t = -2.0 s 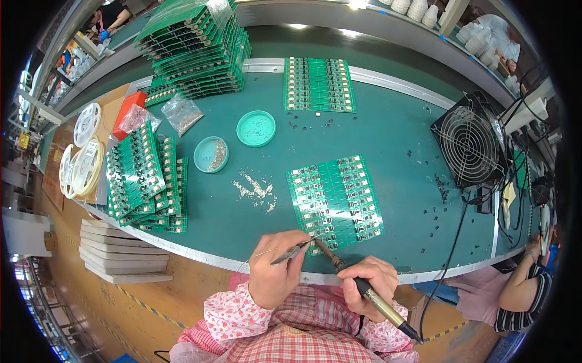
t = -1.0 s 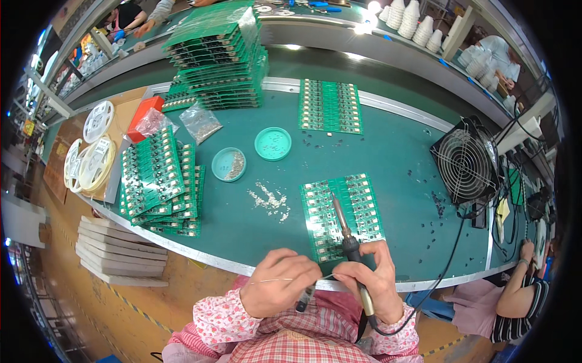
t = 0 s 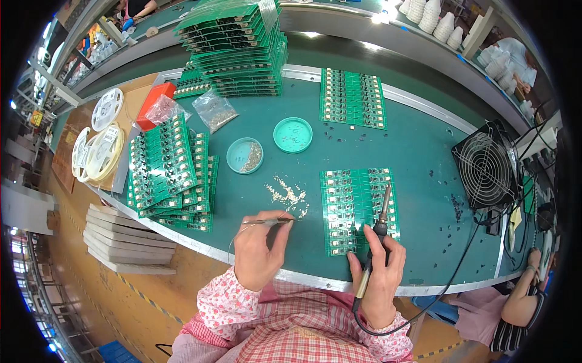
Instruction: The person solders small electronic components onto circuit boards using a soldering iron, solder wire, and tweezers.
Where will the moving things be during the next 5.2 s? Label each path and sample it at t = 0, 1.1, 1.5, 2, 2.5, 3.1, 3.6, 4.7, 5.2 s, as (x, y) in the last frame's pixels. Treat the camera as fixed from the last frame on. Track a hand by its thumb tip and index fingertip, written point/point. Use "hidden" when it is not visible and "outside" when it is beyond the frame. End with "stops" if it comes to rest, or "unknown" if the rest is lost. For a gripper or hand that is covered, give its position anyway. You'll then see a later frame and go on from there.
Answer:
soldering iron: (375, 245) (399, 284) (400, 287) (391, 298) (386, 293) (381, 289) (379, 293) (380, 248) (390, 250)
metal tweezers: (270, 221) (308, 254) (310, 255) (310, 254) (307, 254) (310, 256) (313, 256) (301, 252) (269, 223)
solder wire: (247, 228) (281, 252) (284, 252) (283, 252) (279, 251) (282, 253) (284, 253) (274, 250) (245, 230)
left hand: (286, 227)/(286, 221) (320, 253)/(325, 244) (321, 253)/(328, 245) (319, 253)/(326, 245) (317, 252)/(322, 244) (318, 254)/(327, 245) (321, 254)/(329, 246) (311, 253)/(318, 244) (283, 225)/(286, 219)
right hand: (354, 261)/(367, 230) (385, 280)/(394, 272) (385, 284)/(395, 276) (377, 300)/(386, 290) (371, 294)/(382, 286) (371, 283)/(375, 282) (363, 280)/(370, 278) (359, 258)/(374, 232) (367, 257)/(386, 234)

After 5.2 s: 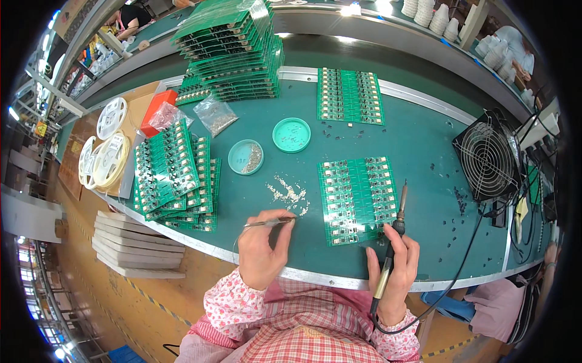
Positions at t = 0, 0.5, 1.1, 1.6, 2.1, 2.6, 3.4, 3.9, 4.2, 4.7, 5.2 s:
soldering iron: (393, 245) (392, 246) (396, 257) (395, 269) (396, 272) (394, 281) (395, 292) (389, 289) (381, 294) (368, 297) (401, 283)
metal tweezers: (271, 221) (275, 223) (284, 240) (298, 250) (311, 259) stops
solder wire: (247, 230) (250, 231) (259, 242) (273, 249) (286, 256) stops
left hand: (285, 224)/(287, 217) (288, 225)/(291, 219) (300, 239)/(303, 232) unknown
right hand: (370, 253)/(388, 228) (370, 254)/(386, 230) (378, 255)/(390, 241) (378, 264)/(392, 251) (380, 267)/(393, 254) (379, 274)/(392, 265) (387, 300)/(395, 284) (378, 288)/(386, 282) (365, 283)/(371, 280) (354, 288)/(360, 285) (389, 279)/(397, 268)

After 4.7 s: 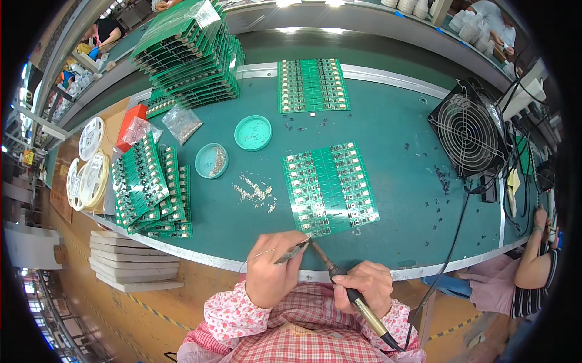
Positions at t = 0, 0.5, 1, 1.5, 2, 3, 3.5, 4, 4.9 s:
soldering iron: (350, 290) (383, 273) (389, 228) (411, 224) (459, 137) (380, 235) (379, 234) (379, 232) (376, 226)
metal tweezers: (291, 252) (290, 254) (265, 251) (260, 247) (229, 252) (218, 210) (218, 209) (218, 212) (286, 209)
solder wire: (264, 251) (263, 253) (246, 254) (242, 251) (212, 257) (199, 222) (198, 222) (199, 223) (256, 218)
green circuit board panel: (330, 189) (330, 189) (330, 189) (329, 182) (380, 236) (350, 231) stops
left hand: (299, 248)/(304, 239) (299, 249)/(303, 240) (286, 246)/(287, 234) (286, 244)/(284, 233) (249, 250)/(242, 239) (234, 211)/(231, 205) (232, 210)/(229, 204) (233, 211)/(231, 205) (302, 212)/(303, 205)
right hand: (335, 282)/(339, 279) (370, 270)/(377, 259) (368, 238)/(384, 210) (384, 220)/(404, 203) (429, 163)/(439, 126) (354, 261)/(368, 228) (353, 261)/(366, 227) (355, 258)/(366, 224) (354, 256)/(362, 218)

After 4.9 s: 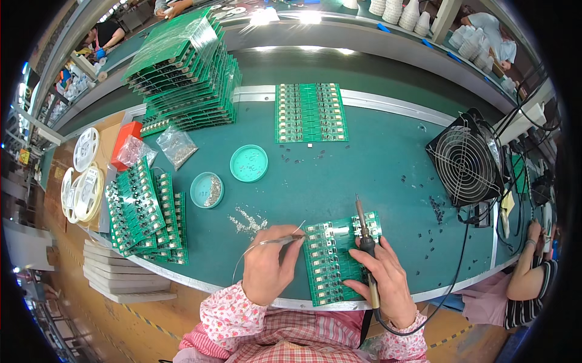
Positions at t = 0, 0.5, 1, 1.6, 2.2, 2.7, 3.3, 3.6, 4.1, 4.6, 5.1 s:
soldering iron: (369, 257) (378, 259) (379, 262) (371, 271) (371, 271) (368, 271) (361, 268) (360, 274) (374, 271) (346, 272) (391, 269)
metal tweezers: (281, 240) (289, 239) (291, 241) (291, 243) (292, 242) (291, 242) (291, 242) (291, 242) (292, 239) (310, 296) (236, 237)
solder wire: (252, 248) (256, 245) (259, 246) (259, 247) (259, 246) (259, 247) (259, 247) (260, 246) (260, 244) (274, 282) (213, 246)
left hand: (296, 243)/(298, 236) (298, 238)/(299, 233) (299, 239)/(302, 231) (301, 241)/(303, 230) (299, 240)/(302, 230) (300, 243)/(303, 229) (299, 240)/(302, 230) (300, 242)/(302, 229) (300, 238)/(303, 230) (302, 280)/(316, 269) (255, 239)/(254, 234)
right hand: (346, 284)/(355, 250) (358, 272)/(360, 251) (359, 270)/(363, 256) (352, 272)/(359, 266) (352, 276)/(366, 262) (350, 277)/(364, 265) (342, 264)/(352, 256) (337, 270)/(347, 263) (354, 267)/(364, 260) (327, 283)/(327, 271) (379, 272)/(379, 265)

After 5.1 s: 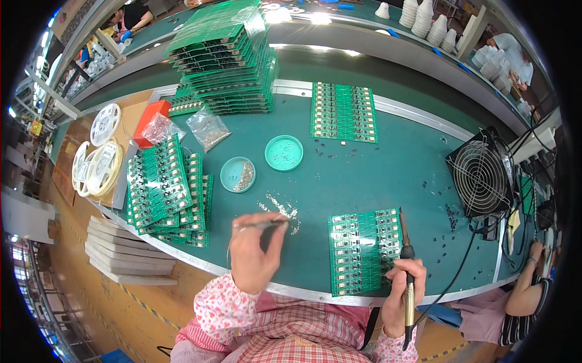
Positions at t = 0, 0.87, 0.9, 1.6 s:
metal tweezers: (263, 224) (265, 210) stops
solder wire: (238, 231) (243, 219) stops
left hand: (281, 228)/(281, 222) (280, 216)/(280, 210) stops
right hand: (397, 270)/(397, 264) (393, 285)/(395, 276) stops

